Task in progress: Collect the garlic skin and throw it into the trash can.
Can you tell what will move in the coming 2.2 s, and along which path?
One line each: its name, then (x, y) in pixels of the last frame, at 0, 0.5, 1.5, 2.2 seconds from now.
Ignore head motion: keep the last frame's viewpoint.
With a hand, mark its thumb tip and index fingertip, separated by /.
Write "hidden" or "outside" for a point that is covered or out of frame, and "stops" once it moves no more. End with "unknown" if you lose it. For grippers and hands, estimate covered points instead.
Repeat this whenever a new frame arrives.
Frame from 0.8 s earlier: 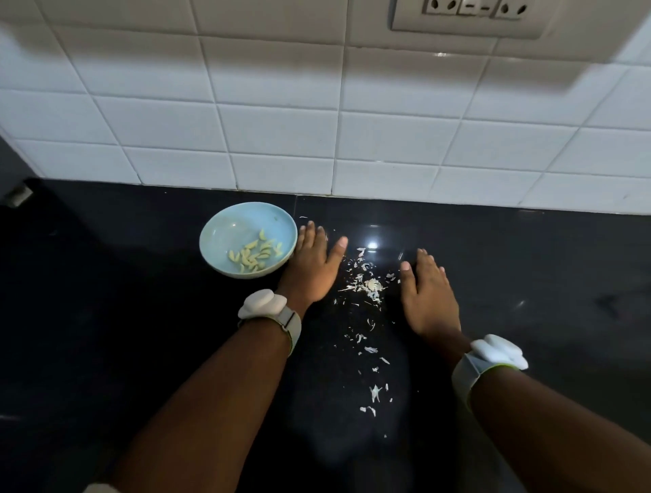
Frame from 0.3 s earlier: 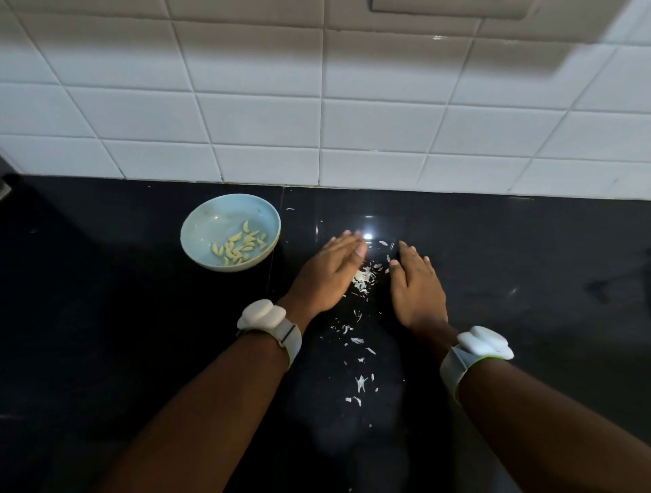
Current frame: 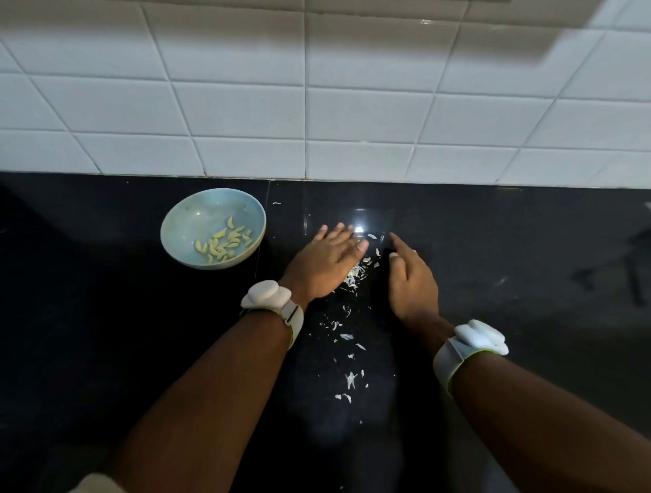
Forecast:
pile of white garlic skins: (355, 274) (341, 282) (346, 340) (344, 390)
left hand: (364, 244)/(356, 236) (299, 232)/(317, 232) (329, 286)/(342, 281) (297, 349)/(338, 329)
right hand: (395, 257)/(391, 238) (354, 268)/(360, 239) (382, 324)/(353, 296) (377, 404)/(336, 362)

